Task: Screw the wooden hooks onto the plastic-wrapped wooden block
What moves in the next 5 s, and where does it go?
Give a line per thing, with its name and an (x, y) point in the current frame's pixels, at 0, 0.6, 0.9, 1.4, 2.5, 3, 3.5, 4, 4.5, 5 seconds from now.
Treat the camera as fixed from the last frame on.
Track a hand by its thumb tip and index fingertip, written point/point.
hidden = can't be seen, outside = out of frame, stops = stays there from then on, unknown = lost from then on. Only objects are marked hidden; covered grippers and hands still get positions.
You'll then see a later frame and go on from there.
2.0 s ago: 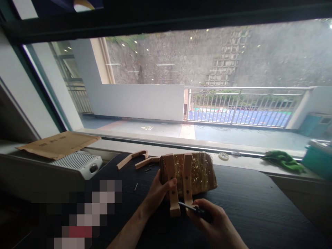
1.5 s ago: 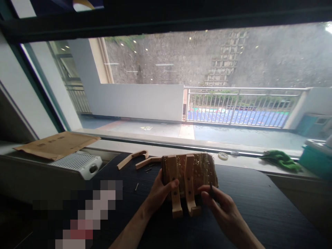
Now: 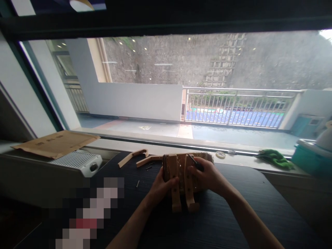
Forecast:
plastic-wrapped wooden block with hook attached: (188, 173) (187, 170) (187, 171) (191, 172) (187, 178) (186, 178) (182, 175) stops
black-handled screwdriver: (196, 163) (206, 188) (204, 188) (203, 189) (202, 195) (205, 196) (199, 187) (197, 184) (197, 183) (195, 186)
wooden hook: (189, 185) (189, 188) (189, 187) (190, 188) (193, 195) (191, 192) (189, 186) stops
left hand: (179, 178)/(174, 166) (181, 182)/(173, 164) (171, 175)/(171, 160) (199, 161)/(193, 154) (198, 173)/(189, 165) (195, 169)/(186, 163) (189, 163)/(182, 163) (188, 163)/(183, 164) stops
right hand: (192, 169)/(190, 166) (212, 195)/(203, 187) (209, 196)/(201, 189) (208, 195)/(201, 190) (208, 202)/(199, 196) (208, 202)/(203, 194) (208, 193)/(199, 188) (209, 191)/(199, 186) (208, 190)/(198, 187) (208, 195)/(197, 193)

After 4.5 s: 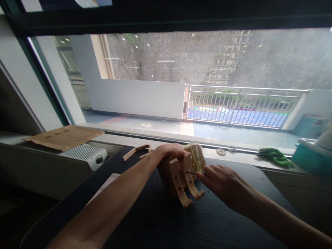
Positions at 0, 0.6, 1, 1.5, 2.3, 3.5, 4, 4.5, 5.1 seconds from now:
plastic-wrapped wooden block with hook attached: (182, 169) (181, 171) (181, 171) (179, 171) (177, 171) hidden (175, 171) (174, 171) (192, 194)
black-handled screwdriver: (197, 175) (195, 178) (201, 176) (200, 176) (196, 175) (195, 175) (198, 175) (197, 175) (224, 186)
wooden hook: (189, 178) (188, 181) (187, 181) (186, 180) (186, 179) hidden (184, 180) (184, 179) (185, 189)
right hand: (207, 181)/(198, 179) (208, 186)/(197, 184) (206, 182)/(200, 177) (203, 175)/(202, 179) (207, 180)/(196, 178) (207, 180)/(199, 179) (201, 176)/(203, 180) (200, 174)/(204, 188) (218, 190)/(212, 188)

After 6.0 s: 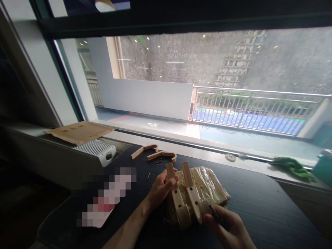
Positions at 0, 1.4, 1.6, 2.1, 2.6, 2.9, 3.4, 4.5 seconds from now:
plastic-wrapped wooden block with hook attached: (198, 193) (209, 195) (209, 196) (215, 226) (213, 223) (212, 222) (210, 220) (210, 229)
black-handled screwdriver: (215, 214) (227, 173) (227, 174) (231, 173) (217, 180) (217, 180) (217, 181) (201, 195)
wooden hook: (193, 193) (199, 190) (199, 192) (199, 199) (200, 196) (199, 195) (198, 195) (193, 204)
small metal screw: (149, 176) (151, 176) (153, 172) (169, 189) hidden hidden hidden hidden
left hand: (178, 177)/(178, 173) (148, 179)/(148, 182) (150, 176)/(151, 180) (165, 190)/(167, 190) (191, 196)/(197, 201) (187, 198)/(190, 202) (183, 199)/(188, 204) (179, 200)/(191, 189)
right hand: (203, 215)/(206, 227) (221, 175)/(217, 175) (222, 175)/(219, 169) (224, 176)/(226, 187) (213, 184)/(210, 190) (212, 184)/(209, 188) (212, 185)/(210, 191) (204, 194)/(201, 200)

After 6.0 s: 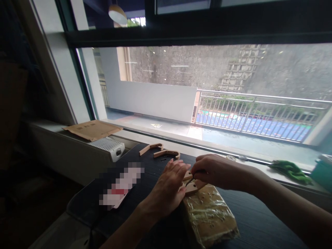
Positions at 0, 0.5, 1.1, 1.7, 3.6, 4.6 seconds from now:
plastic-wrapped wooden block with hook attached: (207, 209) (207, 209) (205, 204) (200, 188) hidden (200, 194)
black-handled screwdriver: (192, 178) (190, 179) (192, 175) (192, 163) hidden (186, 165)
wooden hook: (196, 186) (195, 185) (197, 182) (195, 179) hidden (192, 179)
left hand: (182, 186)/(192, 170) (182, 193)/(182, 182) (187, 187)/(188, 175) (182, 188)/(181, 175) unknown
right hand: (197, 175)/(196, 182) (196, 174)/(197, 181) (197, 170)/(199, 177) (198, 162)/(199, 170) unknown

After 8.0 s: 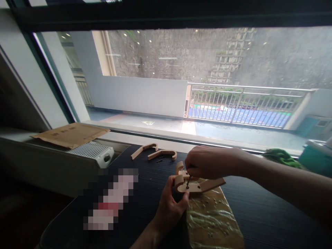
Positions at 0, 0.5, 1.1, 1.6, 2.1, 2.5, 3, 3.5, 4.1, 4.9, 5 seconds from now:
black-handled screwdriver: (189, 179) (189, 178) (191, 176) (194, 176) (193, 175) (194, 175) (194, 173) stops
left hand: (187, 192)/(184, 184) (187, 193)/(184, 186) (186, 191)/(182, 175) (186, 205)/(190, 196) (185, 191)/(186, 185) (188, 188)/(188, 184) stops
right hand: (192, 171)/(201, 177) (191, 172)/(196, 176) (195, 173)/(194, 176) (200, 172)/(198, 176) (199, 173)/(196, 176) (200, 175)/(198, 178) (199, 173)/(195, 172) (195, 173)/(195, 169) (196, 171)/(193, 170) (196, 168)/(194, 170) (191, 168)/(195, 169)

